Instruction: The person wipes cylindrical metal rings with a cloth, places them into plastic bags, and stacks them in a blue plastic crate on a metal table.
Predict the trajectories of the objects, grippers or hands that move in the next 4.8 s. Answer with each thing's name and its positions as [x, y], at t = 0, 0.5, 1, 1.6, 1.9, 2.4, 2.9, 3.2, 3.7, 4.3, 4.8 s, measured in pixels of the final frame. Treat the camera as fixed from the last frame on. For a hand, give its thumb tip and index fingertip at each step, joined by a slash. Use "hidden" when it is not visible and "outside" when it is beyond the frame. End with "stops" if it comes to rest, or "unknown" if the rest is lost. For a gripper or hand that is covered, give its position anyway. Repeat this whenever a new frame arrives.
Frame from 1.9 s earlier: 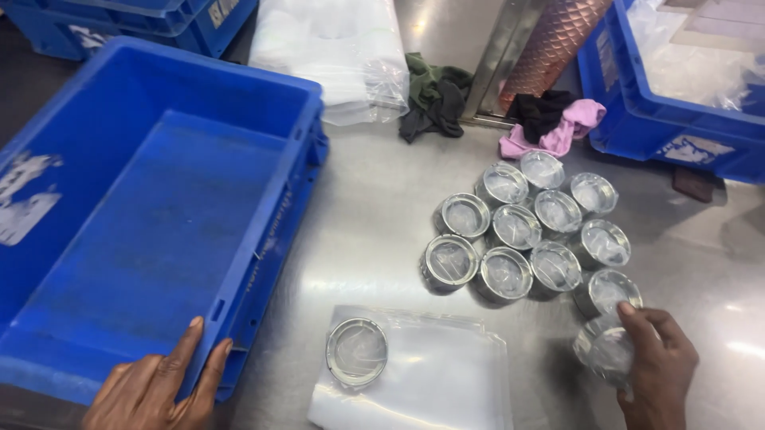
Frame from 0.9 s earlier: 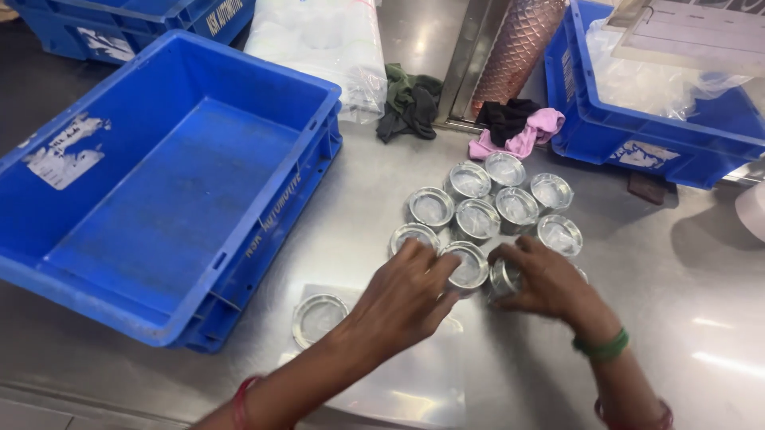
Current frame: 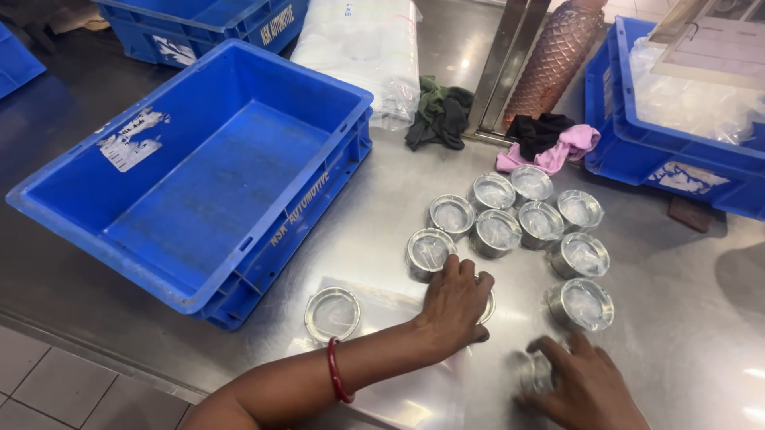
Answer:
bagged metal ring: hidden hidden hidden outside outside [339, 254] [205, 238] [252, 277] [253, 282] hidden hidden
bagged metal ring: [534, 374] [516, 347] [525, 350] outside outside [311, 256] [167, 230] [220, 264] [222, 273] [238, 258] hidden
bagged metal ring: [478, 306] [476, 256] [514, 323] [570, 420] [542, 422] [328, 243] [181, 225] [227, 258] [206, 273] [213, 260] [213, 260]
bagged metal ring: [430, 252] [430, 252] [441, 247] [544, 401] hidden hidden hidden hidden hidden [186, 255] [186, 255]
bagged metal ring: [451, 216] [451, 216] [451, 216] [451, 216] [451, 216] [451, 216] [451, 216] [451, 216] [451, 216] [453, 240] [455, 259]
bagged metal ring: [496, 232] [496, 232] [496, 232] [496, 232] [496, 232] [496, 232] [496, 232] [496, 232] [496, 232] [491, 240] [498, 279]
left hand: [481, 338]/[485, 285] [477, 298]/[489, 234] [441, 277]/[452, 229] outside/[576, 378] outside/[545, 384] [277, 256]/[309, 204] [130, 272]/[189, 206] [200, 289]/[256, 242] [228, 283]/[264, 257] [422, 260]/[446, 241] [441, 273]/[468, 242]
right hand: [519, 396]/[532, 344] [502, 369]/[517, 320] [508, 374]/[520, 330] outside/[605, 386] outside/[570, 392] [323, 299]/[327, 217] [174, 273]/[216, 205] [214, 259]/[249, 244] [402, 203]/[414, 194] [464, 249]/[474, 224] [483, 268]/[500, 260]

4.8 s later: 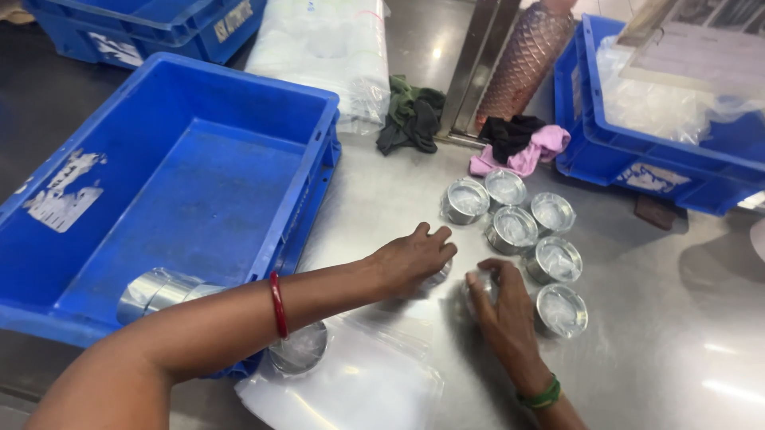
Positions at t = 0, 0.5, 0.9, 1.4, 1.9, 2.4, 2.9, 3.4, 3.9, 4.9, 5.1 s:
bagged metal ring: [435, 270] hidden hidden hidden [421, 294] hidden hidden hidden [72, 289] hidden hidden
bagged metal ring: [480, 290] [476, 305] [469, 301] [470, 297] [452, 297] [447, 304] [344, 302] [228, 300] [96, 297] hidden hidden
bagged metal ring: [558, 311] [546, 304] [491, 309] [488, 302] [476, 305] [464, 308] [317, 219] [56, 261] [121, 306] hidden hidden
bagged metal ring: [555, 260] [555, 260] [555, 260] [546, 257] [498, 311] [480, 313] [334, 220] [91, 265] hidden hidden hidden
bagged metal ring: [513, 229] [513, 229] [513, 229] [513, 229] [513, 229] [513, 229] [513, 229] [513, 229] [513, 229] [512, 235] [494, 269]
left hand: [422, 285]/[448, 251] [455, 332]/[479, 278] [464, 344]/[476, 268] [473, 337]/[470, 278] [443, 328]/[471, 271] [440, 328]/[469, 278] [289, 212]/[321, 178] [10, 311]/[68, 239] [63, 318]/[109, 266] [284, 201]/[296, 180] [420, 219]/[451, 210]
right hand: [465, 282]/[481, 270] [505, 292]/[531, 272] [502, 287]/[503, 274] [512, 270]/[546, 244] [464, 334]/[489, 271] [453, 338]/[479, 284] [298, 260]/[315, 176] [71, 316]/[112, 240] [78, 336]/[142, 274] [484, 234]/[509, 204] [464, 277]/[496, 244]

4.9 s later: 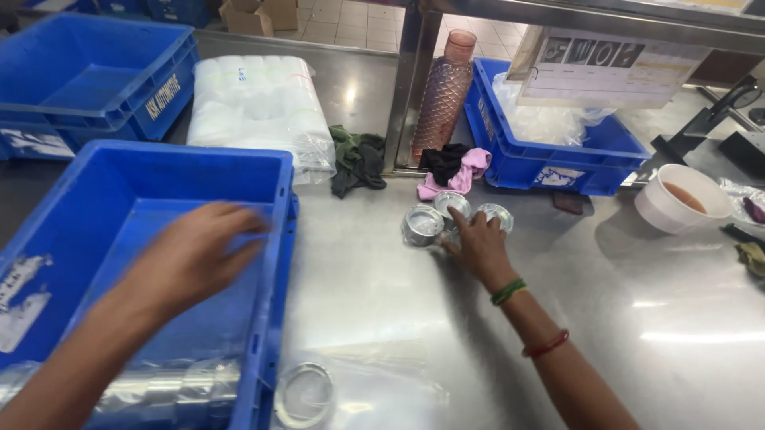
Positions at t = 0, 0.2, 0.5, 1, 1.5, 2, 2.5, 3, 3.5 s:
bagged metal ring: [460, 236] [454, 268] [464, 282] [421, 238] [399, 230] [408, 235] [408, 251] [422, 287] [364, 277]
bagged metal ring: [422, 226] [422, 226] [419, 210] hidden hidden hidden hidden hidden hidden
bagged metal ring: [451, 207] [451, 207] [451, 207] [451, 207] [439, 204] [463, 204] [423, 253] [439, 290] [383, 271]
bagged metal ring: [494, 220] [494, 220] [494, 220] [494, 220] [494, 220] [485, 202] [438, 254] [454, 294] [391, 273]
left hand: [256, 254]/[263, 231] [381, 241]/[406, 227] [412, 232]/[443, 227] [413, 277]/[410, 227] [402, 261]/[385, 222] [403, 267]/[403, 219] [401, 284]/[418, 233] [411, 303]/[431, 259] [353, 288]/[379, 240]
right hand: [437, 242]/[451, 211] [431, 283]/[449, 247] [433, 296]/[450, 272] [420, 232]/[420, 217] [417, 213]/[439, 185] [442, 210]/[457, 198] [420, 260]/[442, 234] [429, 309]/[458, 259] [367, 304]/[388, 243]

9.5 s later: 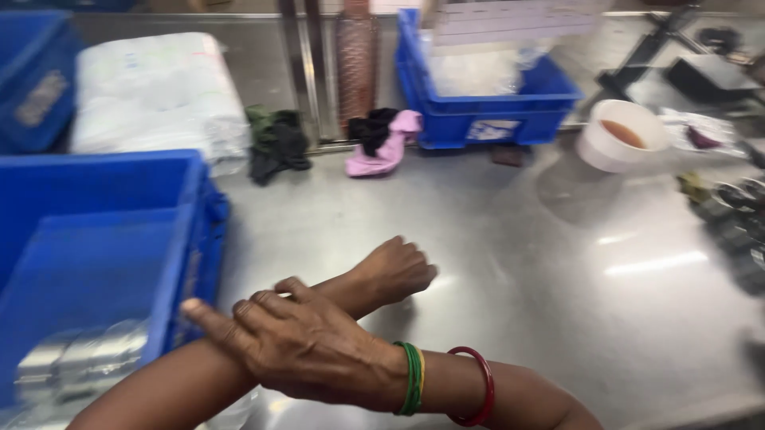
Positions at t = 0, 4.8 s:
small yellow cloth: [692, 186] [597, 215]
right hand: [252, 379]/[196, 311] [608, 220]/[623, 221]

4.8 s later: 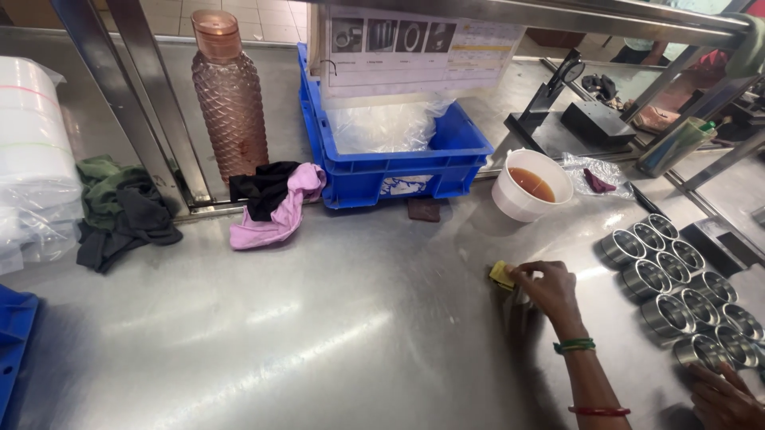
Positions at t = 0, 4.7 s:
small yellow cloth: [503, 275] [560, 391]
right hand: [515, 268]/[529, 266] [740, 366]/[681, 333]

